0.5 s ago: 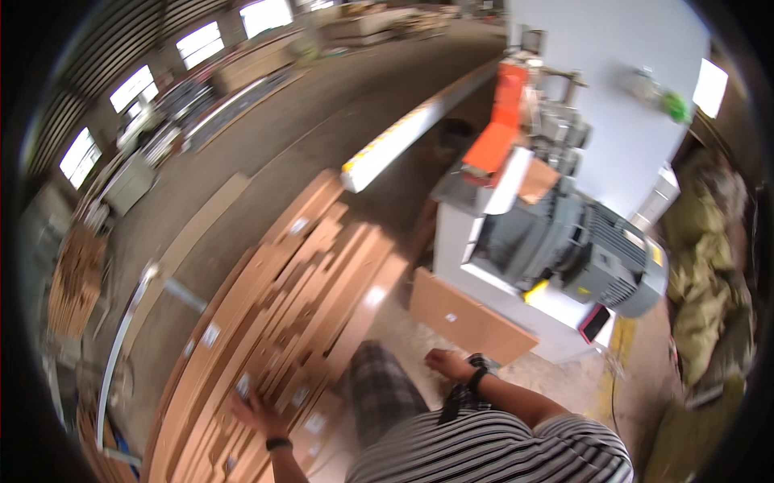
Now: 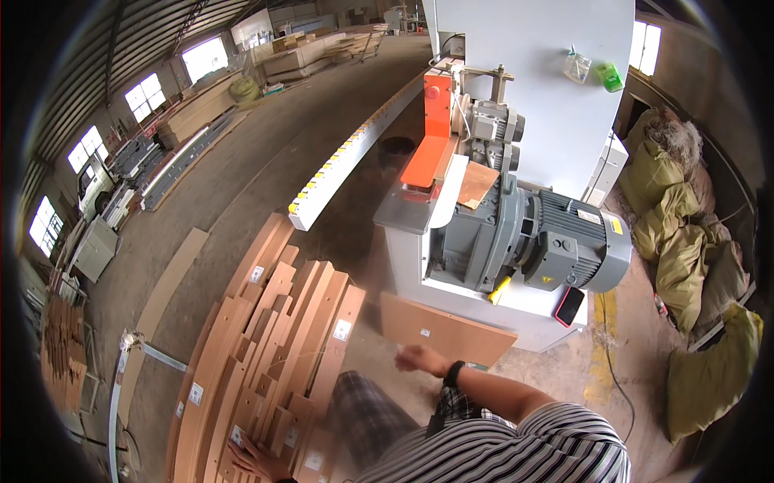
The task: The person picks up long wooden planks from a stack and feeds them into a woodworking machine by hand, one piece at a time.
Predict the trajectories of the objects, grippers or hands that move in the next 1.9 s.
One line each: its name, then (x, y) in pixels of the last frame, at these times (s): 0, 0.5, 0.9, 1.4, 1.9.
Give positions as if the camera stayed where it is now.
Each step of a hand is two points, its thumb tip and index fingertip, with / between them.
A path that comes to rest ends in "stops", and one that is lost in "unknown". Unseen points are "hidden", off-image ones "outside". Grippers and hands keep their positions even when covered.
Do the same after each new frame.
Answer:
short wooden plank: (449, 155) (449, 155) (424, 201) (205, 363) (237, 450)
right hand: (402, 351)/(398, 356) (446, 217)/(403, 227) (431, 219)/(397, 228) (339, 370)/(339, 362) (312, 374)/(292, 356)

